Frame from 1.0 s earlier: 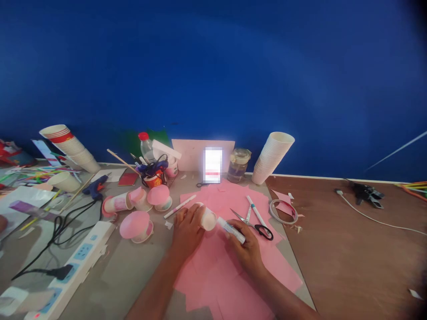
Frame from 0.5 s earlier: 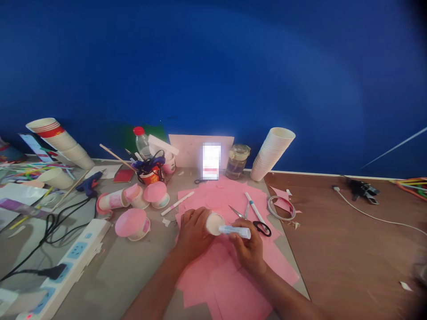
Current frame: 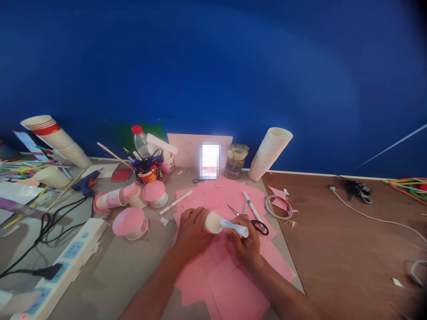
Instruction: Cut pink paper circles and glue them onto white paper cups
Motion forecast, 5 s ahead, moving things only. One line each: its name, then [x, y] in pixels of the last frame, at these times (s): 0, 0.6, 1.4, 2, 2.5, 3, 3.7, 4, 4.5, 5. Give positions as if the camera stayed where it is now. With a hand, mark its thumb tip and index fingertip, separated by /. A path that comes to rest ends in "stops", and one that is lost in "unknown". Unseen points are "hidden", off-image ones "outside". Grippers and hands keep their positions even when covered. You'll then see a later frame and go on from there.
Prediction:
white paper cup: [213, 222] [215, 223] [208, 219] [206, 218] [201, 216] [207, 219] [204, 221] [210, 220] [206, 221] [206, 219]
white and blue glue stick: [235, 228] [235, 230] [233, 219] [228, 224] [235, 220] [230, 218] [236, 214] [235, 216] [228, 227] [231, 231]
left hand: [212, 229]/[210, 212] [212, 229]/[212, 215] [212, 229]/[207, 212] [211, 226]/[206, 212] [207, 223]/[199, 208] [212, 229]/[206, 210] [209, 225]/[202, 209] [211, 224]/[207, 207] [213, 227]/[212, 214] [213, 229]/[205, 208]
right hand: [231, 227]/[232, 225] [229, 228]/[229, 230] [235, 220]/[233, 216] [227, 225]/[224, 223] [235, 222]/[233, 216] [232, 220]/[228, 214] [239, 215]/[235, 207] [230, 221]/[230, 209] [225, 236]/[223, 222] [232, 243]/[228, 222]

